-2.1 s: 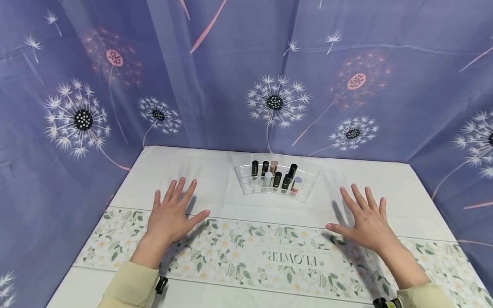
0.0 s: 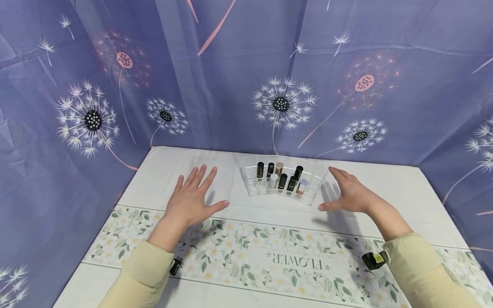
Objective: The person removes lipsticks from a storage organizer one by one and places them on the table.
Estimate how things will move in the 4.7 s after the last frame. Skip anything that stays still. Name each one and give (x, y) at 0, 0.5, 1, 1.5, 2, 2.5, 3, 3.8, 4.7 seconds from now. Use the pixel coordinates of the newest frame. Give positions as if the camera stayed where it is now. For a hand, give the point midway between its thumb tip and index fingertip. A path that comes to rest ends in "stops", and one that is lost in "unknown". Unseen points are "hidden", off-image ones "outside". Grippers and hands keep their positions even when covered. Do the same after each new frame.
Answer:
right hand: (327, 187) (326, 183) (323, 182) (318, 181) stops

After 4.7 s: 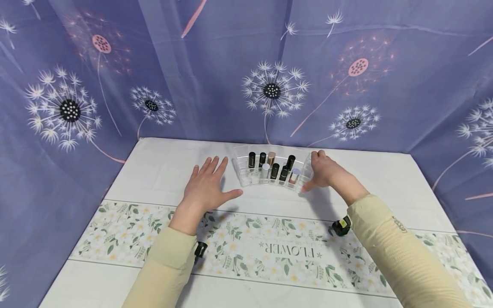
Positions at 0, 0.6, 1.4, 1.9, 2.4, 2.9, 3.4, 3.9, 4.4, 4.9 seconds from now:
left hand: (236, 173) (254, 162) (258, 160) (257, 159) (258, 157) (257, 157) (256, 155) (256, 153) (255, 152) (249, 153)

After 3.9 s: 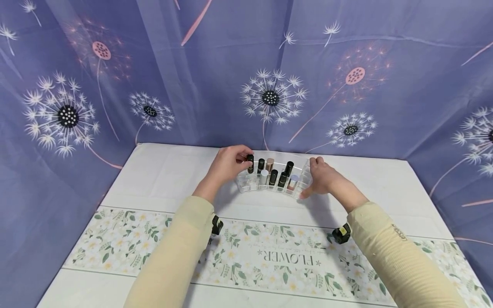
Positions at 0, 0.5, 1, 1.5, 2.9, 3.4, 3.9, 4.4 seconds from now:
black lipstick with gold band: (250, 163) (249, 162) (243, 164) (235, 168) (229, 192) (225, 200) (223, 208) (218, 214)
left hand: (255, 159) (254, 157) (248, 159) (239, 163) (232, 189) (230, 197) (227, 206) (222, 212)

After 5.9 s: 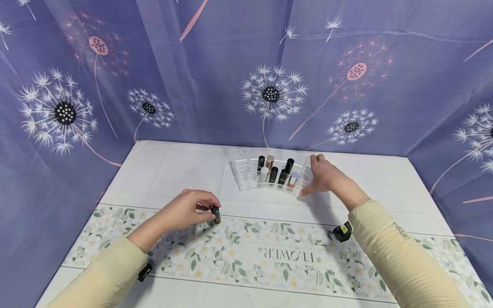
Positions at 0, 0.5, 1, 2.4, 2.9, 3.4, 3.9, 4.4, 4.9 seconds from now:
left hand: (219, 213) (220, 210) (230, 195) (257, 156) (262, 157) stops

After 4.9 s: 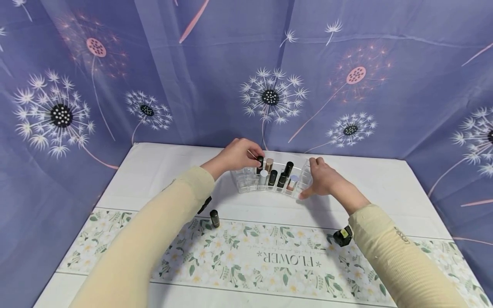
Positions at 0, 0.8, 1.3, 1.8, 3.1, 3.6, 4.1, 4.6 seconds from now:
black and dark grey lipstick: (260, 165) (257, 165) (253, 173) (248, 184) (239, 214) (238, 217) stops
left hand: (265, 161) (262, 160) (258, 168) (253, 181) (242, 213) (242, 217) stops

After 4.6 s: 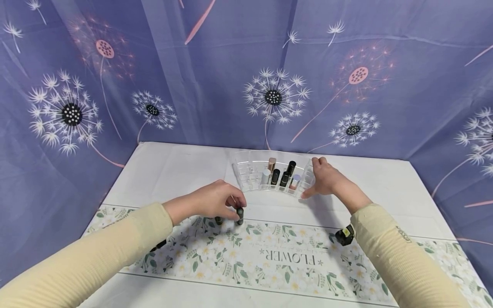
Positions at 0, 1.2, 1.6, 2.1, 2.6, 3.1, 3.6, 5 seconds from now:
left hand: (245, 214) (264, 178) (265, 174) (267, 173) (268, 174) (269, 177) (269, 176) (265, 178)

